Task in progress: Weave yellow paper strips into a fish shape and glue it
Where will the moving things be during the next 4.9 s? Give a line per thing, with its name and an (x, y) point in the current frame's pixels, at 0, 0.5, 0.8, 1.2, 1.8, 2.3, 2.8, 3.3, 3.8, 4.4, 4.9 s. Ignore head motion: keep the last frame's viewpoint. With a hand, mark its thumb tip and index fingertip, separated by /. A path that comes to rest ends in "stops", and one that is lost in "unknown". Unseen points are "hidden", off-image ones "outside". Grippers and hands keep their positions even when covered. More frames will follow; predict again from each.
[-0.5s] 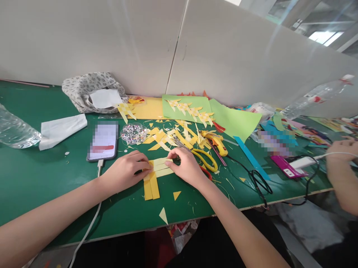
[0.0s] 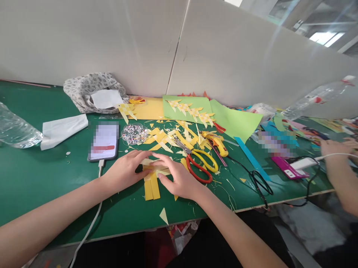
left hand: (149, 167)/(153, 157) (151, 169)/(152, 169) (151, 170)/(153, 167) (150, 169)/(152, 168) (150, 169)/(151, 169) (152, 172)/(151, 168) (152, 175)/(151, 168) stops
right hand: (161, 174)/(152, 155) (190, 145)/(190, 140) (190, 143)/(187, 143) (176, 156)/(172, 157) (165, 171)/(174, 168) (165, 170)/(174, 171) (160, 174)/(159, 170) (170, 169)/(165, 163) (165, 171)/(161, 164) (167, 171)/(165, 168) (164, 173)/(163, 170)

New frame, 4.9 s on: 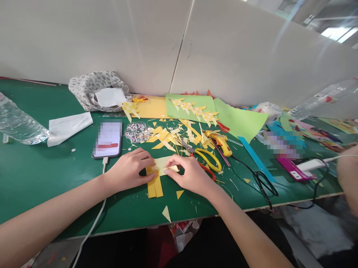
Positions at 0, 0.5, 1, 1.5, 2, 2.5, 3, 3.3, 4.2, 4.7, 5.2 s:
long yellow paper strip: hidden hidden hidden (180, 150) (185, 161) (170, 160) (170, 163) (175, 167) (163, 153) (155, 153) (163, 153)
right hand: (167, 171)/(167, 169) (170, 181)/(155, 160) (180, 155)/(177, 147) (190, 146)/(187, 146) (177, 150)/(178, 152) (165, 156)/(167, 139) (169, 152)/(171, 149) (170, 152)/(169, 149) (175, 152)/(173, 150) (157, 158)/(157, 155) (166, 158)/(166, 152)

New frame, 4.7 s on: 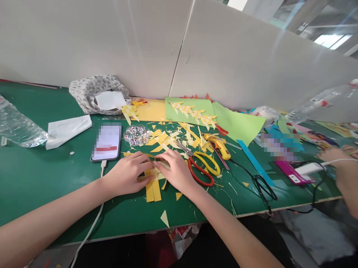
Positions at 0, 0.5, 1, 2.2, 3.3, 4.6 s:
long yellow paper strip: (153, 156) (162, 156) (167, 156) (157, 161) (156, 160) (159, 165)
left hand: (151, 174)/(153, 170) (151, 174)/(154, 170) (152, 174)/(153, 169) (153, 177)/(154, 170) (151, 178)/(156, 161) (151, 179)/(161, 153)
right hand: (156, 161)/(155, 158) (164, 161)/(164, 155) (174, 161)/(168, 155) (163, 175)/(157, 163) (165, 174)/(158, 165) (161, 174)/(162, 165)

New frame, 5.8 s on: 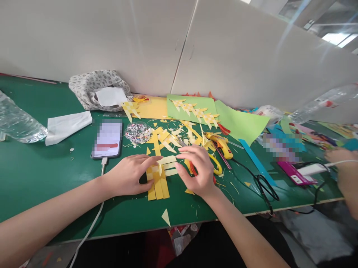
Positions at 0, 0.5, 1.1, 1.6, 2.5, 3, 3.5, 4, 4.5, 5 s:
woven yellow paper piece: (158, 173) (159, 174) (160, 173) (160, 174) (158, 171) (169, 163) (166, 167) (164, 171) (159, 171) (159, 172)
long yellow paper strip: (159, 163) (159, 163) (160, 162) (160, 160) (161, 165) (172, 154) (171, 165) (170, 176) (164, 169) (164, 169)
left hand: (152, 178)/(162, 159) (153, 178)/(161, 162) (156, 173)/(148, 162) (155, 171)/(153, 163) (155, 162)/(148, 159) (155, 176)/(155, 180) unknown
right hand: (177, 164)/(176, 159) (173, 165)/(168, 166) (166, 171)/(164, 162) (166, 171)/(163, 153) (167, 170)/(170, 144) (175, 166)/(178, 142) (185, 168)/(173, 164) (177, 166)/(167, 162) (169, 167)/(164, 166) (169, 168)/(165, 169)

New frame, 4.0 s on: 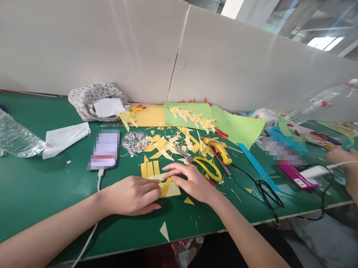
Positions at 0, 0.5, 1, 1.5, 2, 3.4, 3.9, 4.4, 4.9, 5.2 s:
woven yellow paper piece: (160, 181) (156, 181) (156, 182) (157, 182) (156, 182) (155, 182) (154, 184) (154, 172) stops
long yellow paper strip: (166, 186) (160, 178) (160, 179) (161, 183) (160, 181) (160, 184) (158, 182) (159, 172) (161, 172) (162, 174)
left hand: (157, 200)/(155, 197) (155, 189)/(157, 175) (155, 190)/(156, 176) (151, 183)/(150, 176) (148, 192)/(151, 184) (150, 191)/(152, 184) (149, 188)/(138, 179) (146, 186)/(142, 169) (147, 187)/(144, 171) (147, 187)/(143, 175)
right hand: (173, 175)/(163, 171) (166, 176)/(161, 175) (166, 177)/(162, 178) (160, 194)/(161, 174) (160, 196)/(157, 171) (162, 183)/(155, 169) (160, 202)/(158, 173) (158, 188)/(161, 166) stops

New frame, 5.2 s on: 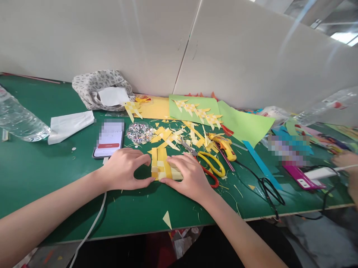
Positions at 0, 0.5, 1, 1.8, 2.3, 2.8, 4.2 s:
woven yellow paper piece: (162, 165) (162, 165) (163, 165) (159, 166) (159, 169) (164, 171) (163, 174)
long yellow paper strip: (167, 166) (167, 166) (167, 163) (164, 158) (167, 156) (170, 169) (168, 174)
left hand: (152, 178)/(148, 166) (151, 177)/(150, 169) (153, 173)/(159, 159) (151, 154)/(153, 147) (153, 164)/(154, 162) (155, 162)/(155, 157) (165, 171)/(167, 164)
right hand: (162, 180)/(166, 161) (162, 179)/(166, 162) (168, 171)/(167, 159) (166, 175)/(162, 168) (165, 180)/(157, 168) (174, 164)/(176, 148) (167, 166)/(172, 168)

